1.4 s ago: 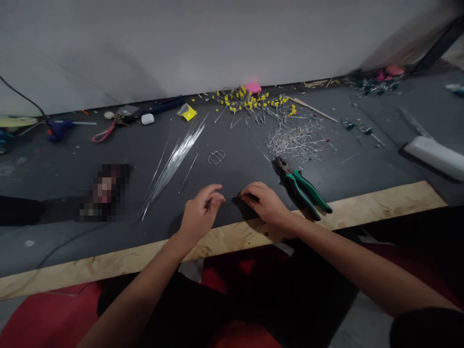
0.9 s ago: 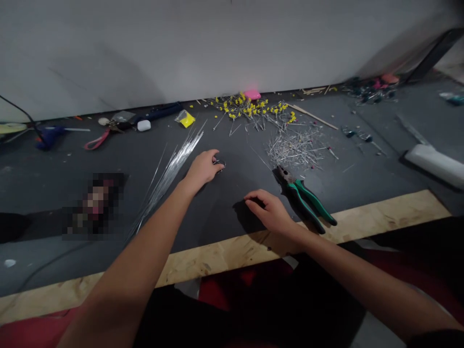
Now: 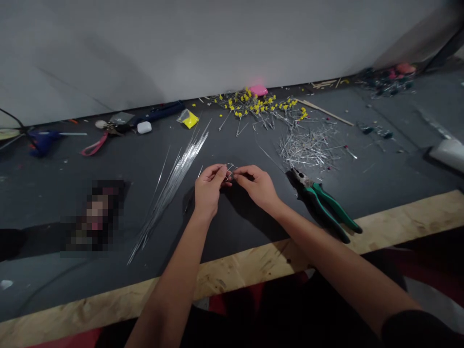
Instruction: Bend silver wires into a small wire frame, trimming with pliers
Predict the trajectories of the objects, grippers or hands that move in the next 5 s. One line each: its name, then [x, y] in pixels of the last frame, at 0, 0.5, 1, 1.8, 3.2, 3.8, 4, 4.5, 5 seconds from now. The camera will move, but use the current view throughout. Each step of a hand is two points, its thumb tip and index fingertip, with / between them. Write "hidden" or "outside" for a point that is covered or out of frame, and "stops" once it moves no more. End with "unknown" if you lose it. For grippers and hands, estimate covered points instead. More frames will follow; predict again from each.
small silver wire frame: [230, 173] [229, 172] [220, 175] [222, 200] stops
long silver wire: [268, 158] [268, 158] [268, 158] hidden [281, 182] [277, 204] [272, 216] [269, 236] [269, 264]
short silver wire: hidden [235, 169] [243, 157] hidden [233, 174] stops
left hand: [226, 168]/[226, 167] [221, 169]/[220, 172] [215, 169]/[213, 172] [219, 187]/[217, 182] [253, 229]/[258, 217] [258, 232]/[261, 225] [261, 251]/[263, 243] [259, 297]/[262, 279] [269, 312]/[273, 304]
right hand: [237, 176]/[234, 174] [241, 173]/[240, 171] [255, 162]/[255, 165] [260, 197]/[257, 178] [288, 220]/[282, 199] [284, 235]/[267, 225] [288, 239]/[272, 232] [289, 252]/[273, 246] [289, 255]/[274, 250]

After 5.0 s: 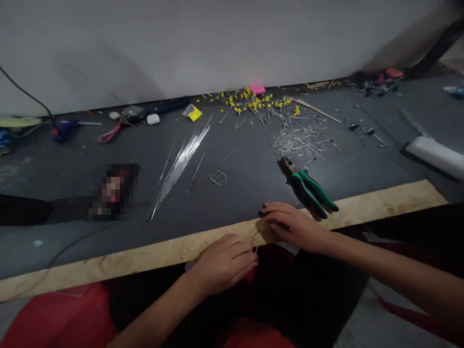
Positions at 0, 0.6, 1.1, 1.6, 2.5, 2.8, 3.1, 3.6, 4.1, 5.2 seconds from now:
small silver wire frame: [218, 178] [218, 178] [218, 178] [218, 178] [218, 178] [218, 178] [218, 178] [218, 178] [219, 177] [241, 194]
green-handled pliers: [304, 185] [303, 183] [301, 202] [278, 218] [277, 218] [276, 218] [275, 217] [277, 215] [283, 214] [278, 210]
long silver wire: [258, 237] [234, 181] [242, 178] [250, 183] [241, 189] [244, 186] [256, 196] [262, 192] [262, 192] [273, 183]
left hand: [253, 265]/[257, 260] [198, 196]/[200, 196] [205, 196]/[205, 195] [215, 203]/[215, 204] [204, 205]/[205, 206] [202, 205]/[202, 207] [213, 209]/[215, 210] [207, 206]/[212, 201] [224, 184]/[214, 162] [243, 199]/[233, 184]
right hand: [274, 225]/[261, 222] [297, 194]/[305, 184] [303, 211]/[296, 210] [288, 238]/[276, 226] [286, 242]/[265, 219] [286, 243]/[266, 220] [284, 242]/[265, 220] [281, 240]/[281, 237] [283, 234]/[274, 223] [276, 229]/[269, 219]

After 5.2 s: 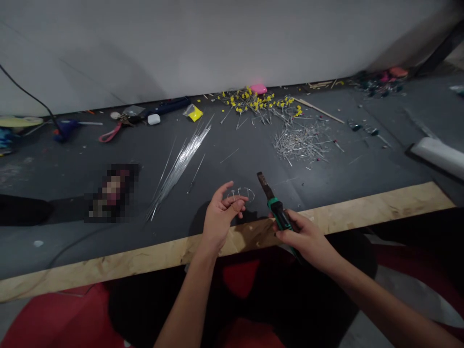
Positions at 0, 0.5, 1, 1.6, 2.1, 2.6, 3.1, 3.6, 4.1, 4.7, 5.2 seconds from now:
small silver wire frame: [241, 195] [246, 193] [248, 194] [250, 196] [249, 197] [248, 194] [227, 168] [232, 167] [231, 171] [229, 171] [224, 165]
green-handled pliers: [279, 213] [281, 213] [281, 216] [281, 217] [281, 217] [280, 212] [303, 184] [315, 184] stops
long silver wire: [274, 185] [277, 183] [279, 186] [278, 189] [278, 189] [273, 185] [249, 164] [247, 171] [245, 178] [245, 179] [267, 155]
left hand: [244, 200]/[234, 185] [247, 198]/[242, 187] [241, 194]/[241, 187] [245, 196]/[245, 189] [242, 199]/[241, 190] [243, 195]/[242, 187] [219, 166]/[220, 161] [225, 163]/[229, 161] [224, 165]/[228, 164] [223, 165]/[228, 165] [216, 161]/[220, 158]
right hand: [277, 232]/[270, 221] [278, 234]/[274, 225] [279, 237]/[275, 231] [281, 240]/[271, 224] [279, 237]/[274, 229] [275, 228]/[278, 227] [302, 197]/[299, 196] [289, 187]/[287, 170] [261, 192]/[256, 184] [253, 180]/[249, 182] [270, 151]/[271, 141]

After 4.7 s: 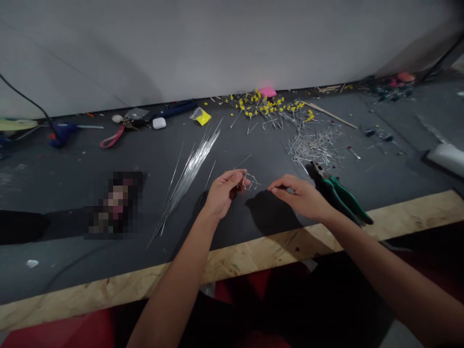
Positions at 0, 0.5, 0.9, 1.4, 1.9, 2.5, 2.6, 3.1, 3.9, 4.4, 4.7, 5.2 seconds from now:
small silver wire frame: [249, 181] [242, 174] [240, 171] [245, 166] [252, 161] [238, 151] [237, 151] [240, 153] [238, 154] [246, 157] [247, 158] [241, 155]
long silver wire: [266, 189] [286, 162] [286, 157] hidden hidden hidden hidden hidden hidden hidden hidden hidden
short silver wire: [242, 161] [242, 161] [242, 161] [248, 160] [255, 162] [258, 154] [258, 154] [267, 153] [258, 157] [259, 161] [254, 161] [256, 155]
left hand: [243, 174]/[246, 173] [234, 170]/[237, 166] [233, 168]/[233, 164] [242, 164]/[241, 159] [255, 165]/[255, 159] [238, 156]/[232, 150] [237, 156]/[231, 150] [237, 156]/[233, 150] [237, 157]/[227, 146] [244, 159]/[244, 157] [244, 160]/[245, 159] [239, 157]/[237, 155]
right hand: [274, 190]/[268, 191] [289, 157]/[288, 147] [247, 171]/[246, 168] [250, 167]/[249, 162] [257, 158]/[259, 155] [269, 148]/[275, 153] [270, 147]/[276, 152] [274, 145]/[282, 151] [270, 149]/[279, 156] [267, 150]/[275, 154] [260, 155]/[265, 156] [267, 149]/[274, 152]

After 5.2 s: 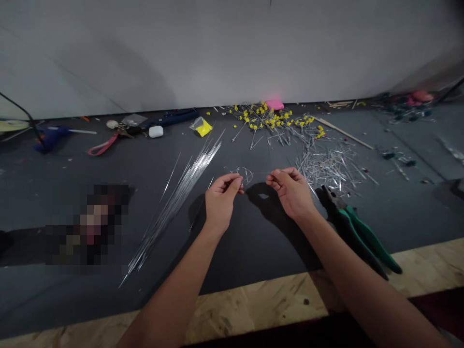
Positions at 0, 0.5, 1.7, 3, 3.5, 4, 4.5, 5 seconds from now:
small silver wire frame: [244, 176] [246, 177] [249, 179] [252, 182] stops
left hand: [241, 179]/[239, 175] [244, 181]/[242, 177] [248, 184]/[243, 177] [253, 189]/[248, 178] [253, 189]/[251, 185] [249, 185]/[248, 182] [247, 185]/[249, 183] [245, 182]/[248, 182]
right hand: [275, 172]/[283, 175] [271, 174]/[278, 177] [276, 172]/[283, 177] [269, 180]/[278, 185] [263, 185]/[270, 189] [269, 178]/[273, 184] [263, 184]/[265, 183] [262, 183]/[263, 184]

